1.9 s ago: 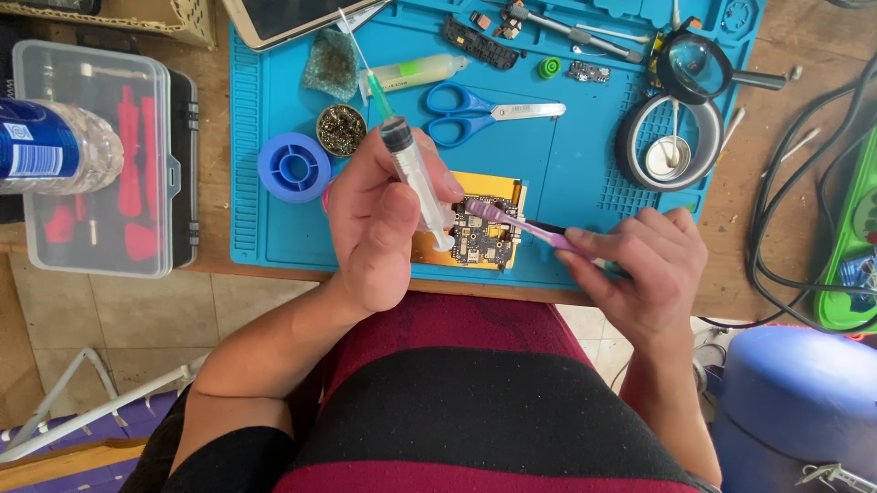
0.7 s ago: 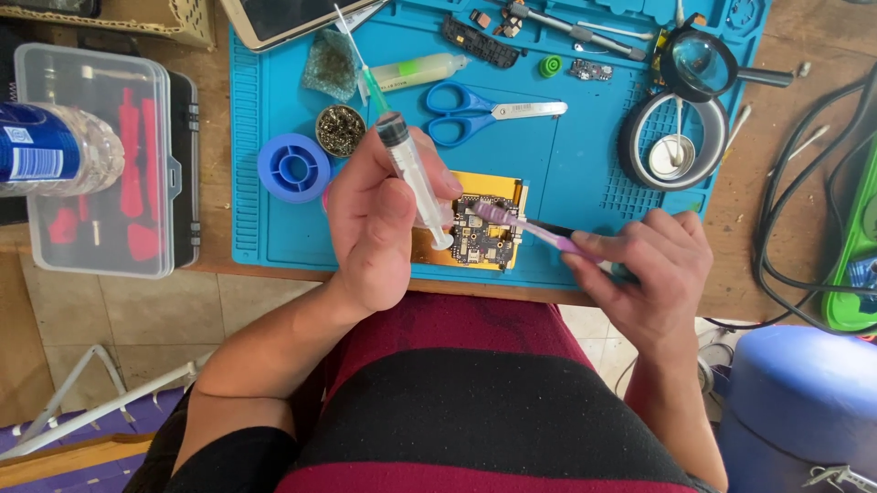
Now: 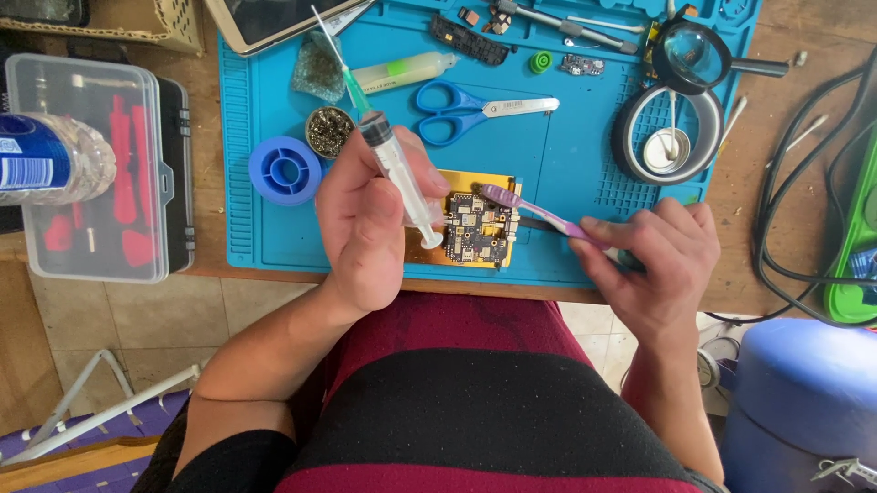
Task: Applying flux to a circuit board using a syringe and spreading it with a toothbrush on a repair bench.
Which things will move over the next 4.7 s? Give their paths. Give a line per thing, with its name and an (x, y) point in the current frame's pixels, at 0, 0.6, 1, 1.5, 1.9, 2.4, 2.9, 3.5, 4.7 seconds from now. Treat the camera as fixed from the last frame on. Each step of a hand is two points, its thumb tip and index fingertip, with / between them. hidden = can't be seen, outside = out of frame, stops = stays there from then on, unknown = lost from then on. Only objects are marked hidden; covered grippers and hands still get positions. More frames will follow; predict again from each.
clear syringe with green needle hub: (393, 167) (392, 166) (393, 165) (394, 168) (390, 169) (388, 166) (387, 168) (382, 168) (584, 203)
pink and white toothbrush: (566, 226) (566, 224) (567, 223) (553, 243) (551, 241) (564, 227) (561, 228) (558, 239) (581, 151)
left hand: (382, 184)/(430, 185) (381, 183)/(428, 185) (382, 186)/(430, 184) (382, 184)/(430, 186) (382, 188)/(430, 185) (378, 185)/(427, 183) (378, 189)/(426, 186) (371, 189)/(425, 190) (583, 228)/(566, 222)
right hand: (572, 233)/(589, 234) (571, 232)/(592, 232) (573, 233)/(593, 232) (556, 250)/(575, 249) (556, 248)/(576, 247) (570, 235)/(590, 236) (566, 234)/(584, 235) (566, 246)/(583, 245) (534, 286)/(587, 242)

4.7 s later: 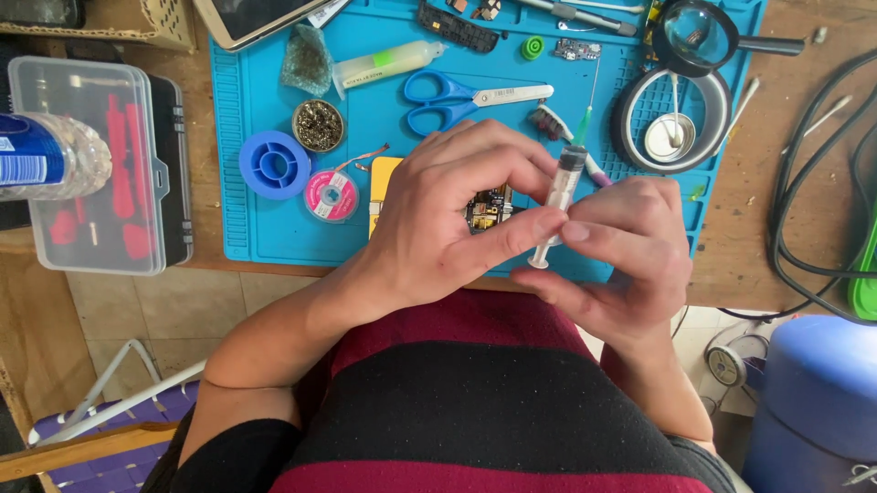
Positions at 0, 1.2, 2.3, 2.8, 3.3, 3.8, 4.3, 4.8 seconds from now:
clear syringe with green needle hub: (563, 189) (576, 224) stops
small black circuit board: (488, 211) (473, 222) (471, 225) (470, 224) (476, 223) (464, 231) (490, 244) (507, 241)
left hand: (559, 214)/(546, 209) (485, 252)/(500, 169) (493, 239)/(502, 165) (496, 250)/(494, 167) (506, 257)/(497, 177) (450, 281)/(461, 127) (452, 227)/(528, 150) (509, 254)/(537, 154)
right hand: (520, 276)/(572, 230) (526, 254)/(552, 230) (502, 220)/(519, 197) (505, 223)/(520, 200) (504, 231)/(523, 200) (476, 281)/(568, 179) (497, 294)/(548, 185) (503, 269)/(527, 201)

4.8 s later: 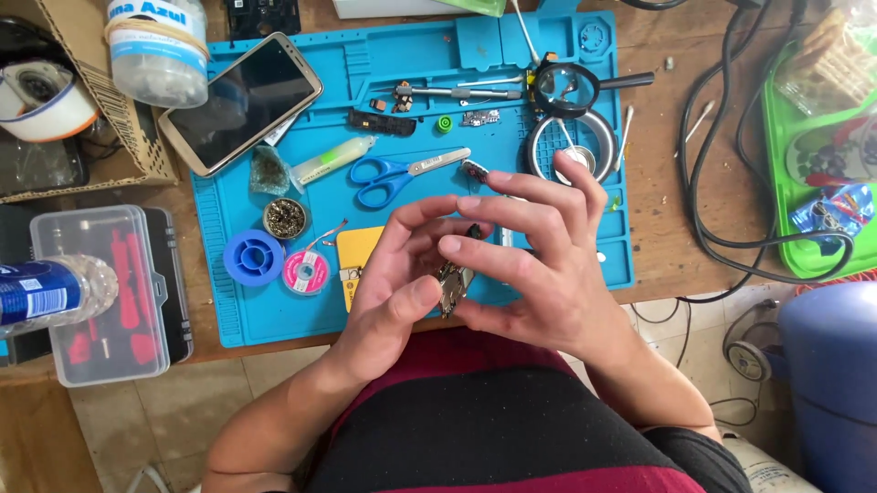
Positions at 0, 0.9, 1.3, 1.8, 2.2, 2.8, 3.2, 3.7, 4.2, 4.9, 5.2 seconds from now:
small black circuit board: (454, 278) (478, 286) (468, 280) (468, 290) (467, 298) (459, 294) (458, 292) (455, 290) (460, 286) stops
left hand: (435, 285)/(454, 205) (462, 336)/(422, 238) (462, 325)/(417, 247) (462, 339)/(410, 254) (462, 353)/(408, 254) (449, 346)/(404, 254) (450, 341)/(406, 259) (447, 339)/(403, 261) (455, 333)/(412, 265) (455, 335)/(409, 263) (447, 330)/(385, 262)
right hand: (446, 300)/(447, 242) (490, 346)/(491, 236) (496, 347)/(498, 222) (494, 345)/(500, 240) (500, 357)/(497, 246) (497, 348)/(490, 247) (490, 334)/(488, 244) (495, 336)/(484, 240) (491, 325)/(492, 234) stops

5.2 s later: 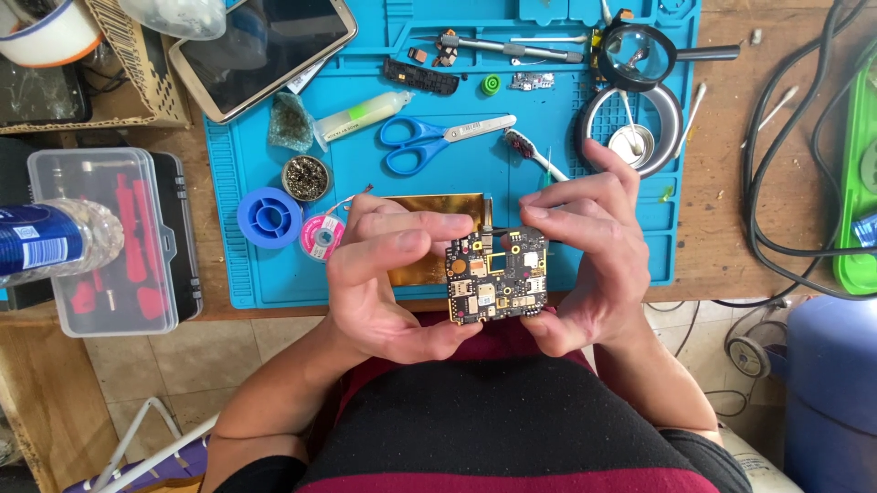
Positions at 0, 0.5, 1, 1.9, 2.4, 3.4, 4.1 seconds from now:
small black circuit board: (497, 275) (499, 274) (511, 270) (522, 240) (465, 239) (463, 238) (457, 236)
left hand: (477, 323)/(419, 246) (475, 318)/(440, 232) (480, 313)/(451, 229) (436, 232)/(423, 235) (432, 232)/(414, 231) (449, 259)/(446, 195) (444, 259)/(444, 190)
right hand: (530, 319)/(532, 217) (516, 329)/(544, 228) (528, 332)/(560, 225) (529, 295)/(562, 209) (483, 283)/(490, 197) (481, 275)/(489, 197) (468, 273)/(480, 196)

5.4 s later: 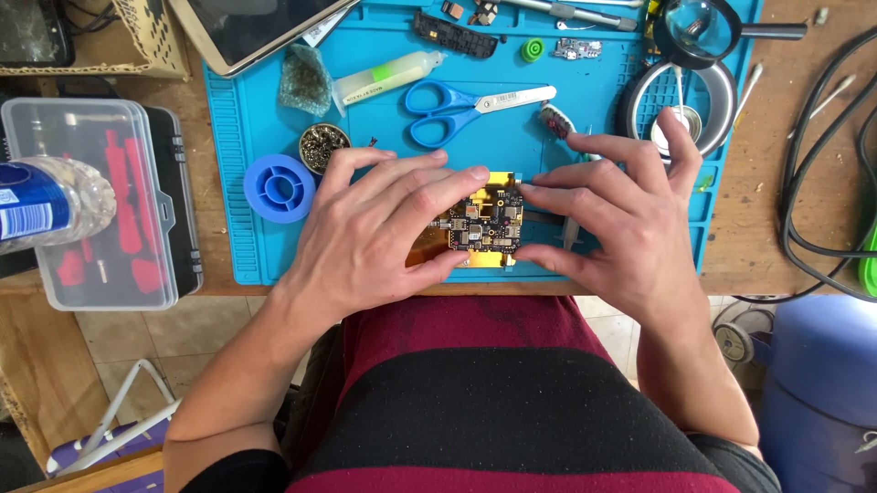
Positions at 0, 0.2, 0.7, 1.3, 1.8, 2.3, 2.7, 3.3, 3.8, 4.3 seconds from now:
small black circuit board: (485, 219) (478, 221) (473, 223) (473, 229) (477, 240) (517, 284) (558, 322) (556, 326) (572, 327) (578, 329)
left hand: (474, 242)/(477, 174) (463, 236)/(481, 176) (479, 251)/(483, 173) (472, 245)/(485, 174) (474, 243)/(485, 181) (529, 329)/(499, 231) (589, 419)/(566, 260) (526, 395)/(593, 254) (549, 337)/(639, 263) (566, 309)/(652, 279)
right hand: (515, 256)/(525, 187) (505, 255)/(515, 191) (496, 252)/(510, 191) (489, 259)/(500, 198) (493, 278)/(510, 200) (527, 350)/(555, 229) (566, 395)/(601, 269) (581, 375)/(631, 301) (571, 383)/(648, 332) (573, 394)/(655, 344)

